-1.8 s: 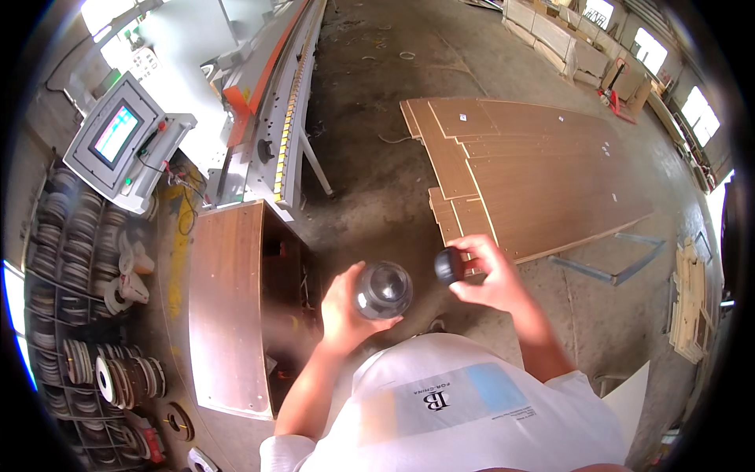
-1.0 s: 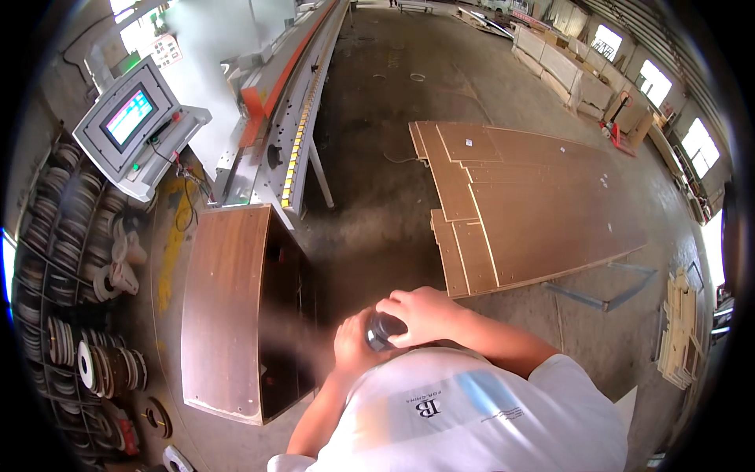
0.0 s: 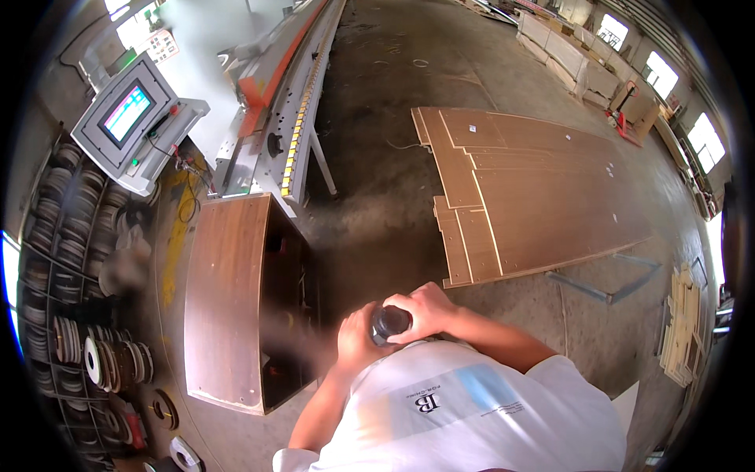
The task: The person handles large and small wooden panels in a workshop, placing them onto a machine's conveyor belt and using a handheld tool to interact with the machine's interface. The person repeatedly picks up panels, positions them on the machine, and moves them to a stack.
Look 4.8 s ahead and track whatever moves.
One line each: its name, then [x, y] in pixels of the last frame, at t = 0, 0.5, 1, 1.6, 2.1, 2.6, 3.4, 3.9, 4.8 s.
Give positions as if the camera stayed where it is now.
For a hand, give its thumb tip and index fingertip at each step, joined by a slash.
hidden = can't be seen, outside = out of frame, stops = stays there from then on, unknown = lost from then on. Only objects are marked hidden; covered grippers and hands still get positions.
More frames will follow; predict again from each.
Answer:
clear water bottle: [385, 328] [377, 333] [352, 361] hidden hidden hidden hidden hidden hidden
black bottle cap: [394, 320] [382, 328] [337, 350] hidden hidden hidden hidden hidden hidden
left hand: [396, 345]/[375, 304] [379, 353]/[363, 345] [339, 361]/[347, 367] [272, 354]/[276, 352] [337, 358]/[338, 357] [337, 312]/[337, 314] [345, 207]/[344, 211] [313, 193]/[320, 197] [337, 185]/[334, 187]
right hand: [394, 337]/[393, 308] [384, 341]/[378, 316] [368, 347]/[354, 328] [399, 355]/[399, 350] [376, 344]/[380, 339] [390, 272]/[390, 276] [383, 206]/[381, 213] [377, 180]/[376, 188] [429, 167]/[431, 175]

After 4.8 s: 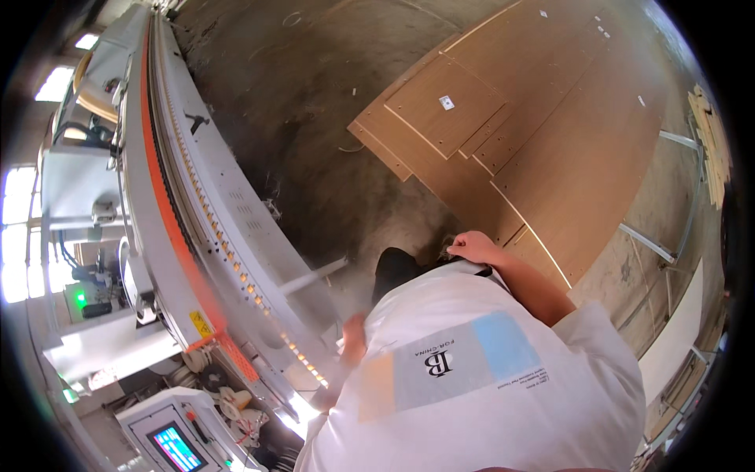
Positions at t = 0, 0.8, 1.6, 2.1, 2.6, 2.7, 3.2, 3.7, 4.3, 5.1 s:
small square wooden panel: [445, 104] [445, 104] [405, 120] [366, 190] [323, 306] [316, 322] [297, 362] [287, 350] [258, 307] [258, 307]
left hand: [365, 318]/[362, 316] [388, 126]/[381, 117] [396, 166]/[398, 168] [362, 235]/[363, 230] [333, 374]/[332, 359] [331, 387]/[326, 373] [338, 400]/[331, 395] [324, 390]/[313, 381] [307, 357]/[303, 348] [370, 322]/[373, 318]
right hand: [451, 250]/[457, 251] [456, 166]/[462, 178] [424, 179]/[421, 190] [442, 164]/[449, 164] [365, 242]/[379, 246] [353, 261]/[367, 264] [340, 339]/[350, 333] [332, 340]/[338, 331] [309, 308]/[317, 299] [485, 366]/[488, 362]

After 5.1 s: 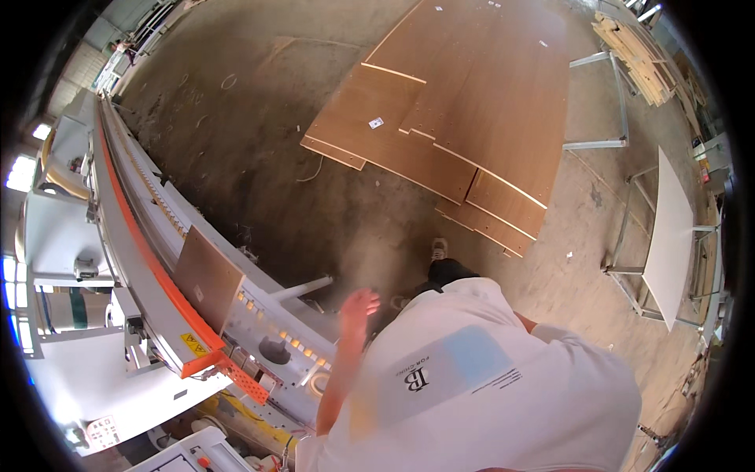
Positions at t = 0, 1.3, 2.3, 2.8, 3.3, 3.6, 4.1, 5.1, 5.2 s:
long narrow wooden strip: [442, 61] [442, 61] [442, 61] [416, 77] [425, 76] [440, 64] [462, 42] [544, 95] [571, 130]
long narrow wooden strip: [459, 67] [459, 67] [459, 67] [427, 82] [437, 85] [447, 83] [464, 55] [522, 121] [537, 145]
left hand: [368, 294]/[369, 292] [386, 165]/[387, 161] [398, 145]/[398, 141] [372, 190]/[366, 189] [378, 197]/[372, 191] [390, 195]/[383, 192] [395, 190]/[392, 182] [476, 143]/[492, 162] [486, 154]/[500, 174]
right hand: [502, 314]/[503, 312] [418, 152]/[425, 142] [414, 150]/[419, 143] [383, 197]/[389, 191] [402, 201]/[412, 200] [396, 200]/[404, 212] [402, 184]/[400, 196] [422, 361]/[449, 365] [434, 373]/[458, 375]

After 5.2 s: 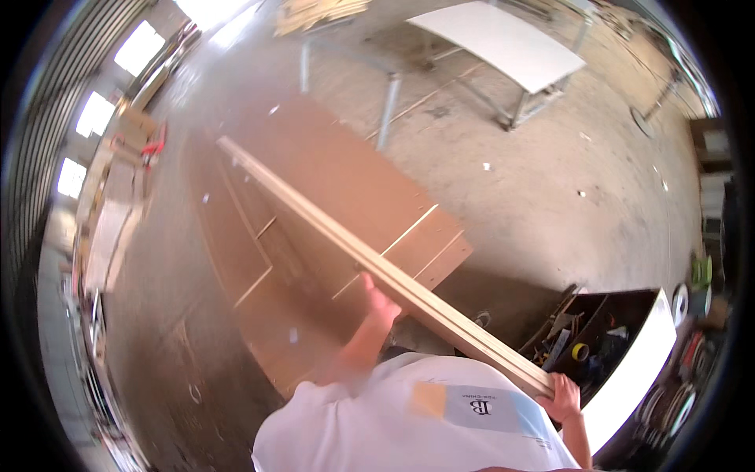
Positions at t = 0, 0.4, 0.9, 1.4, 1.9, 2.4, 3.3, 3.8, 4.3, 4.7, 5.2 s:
long narrow wooden strip: [367, 261] [460, 194] [532, 111] [572, 85] [578, 66] [566, 39] [561, 36] [561, 32] [542, 36] [526, 44] [522, 43]
long narrow wooden strip: [372, 254] [457, 186] [527, 113] [568, 90] [576, 71] [562, 48] [555, 43] stops
left hand: [362, 271]/[388, 261] [426, 205]/[449, 195] [510, 135]/[517, 141] [555, 108]/[561, 117] [574, 95]/[578, 105] [568, 64]/[565, 70] [600, 109]/[595, 114] [596, 122]/[593, 127] [591, 171]/[591, 179] [599, 165]/[597, 169] [596, 156]/[594, 161]
right hand: [539, 399]/[553, 376] [583, 340]/[594, 311] [619, 275]/[626, 259] [645, 232]/[648, 223] [654, 193]/[655, 190] [633, 117]/[635, 116] [618, 105]/[619, 104] [620, 105]/[622, 106] [606, 103]/[607, 104] [590, 103]/[589, 100] [592, 41]/[593, 37]

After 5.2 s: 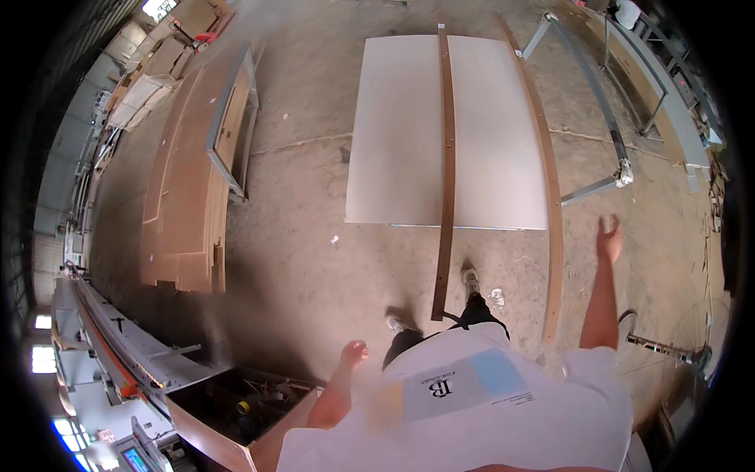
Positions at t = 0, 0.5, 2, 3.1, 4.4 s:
metal cart with white top: [448, 133] [448, 139] [368, 144] [179, 210] [179, 210]
left hand: [365, 343]/[365, 343] [431, 335]/[431, 335] [377, 379]/[379, 378] [318, 408]/[321, 406] [176, 437]/[180, 439]
right hand: [600, 219]/[613, 215] [617, 170]/[623, 177] [542, 130]/[556, 131] [320, 328]/[324, 322] [217, 315]/[223, 314]

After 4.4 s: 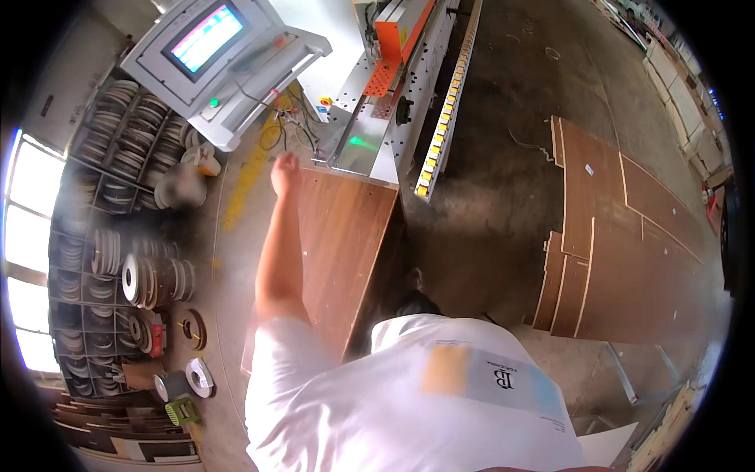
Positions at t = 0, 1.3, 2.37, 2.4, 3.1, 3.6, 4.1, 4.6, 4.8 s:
air blow gun with hose: [295, 125] [461, 251] [574, 245] [575, 249] [535, 254] [512, 223] [511, 222] [513, 213] [472, 250]
left hand: [296, 155]/[292, 156] [457, 260]/[448, 249] [571, 251]/[573, 241] [573, 255]/[574, 244] [532, 257]/[531, 248] [504, 234]/[509, 226] [510, 230]/[506, 219] [511, 219]/[510, 208] [470, 256]/[468, 249]
right hand: [509, 355]/[507, 361] [522, 334]/[517, 337] [495, 371]/[495, 372] [492, 373]/[493, 373] [491, 377]/[487, 375] [485, 377]/[487, 374] [511, 369]/[508, 369] [498, 374]/[493, 373] [508, 371]/[502, 371]

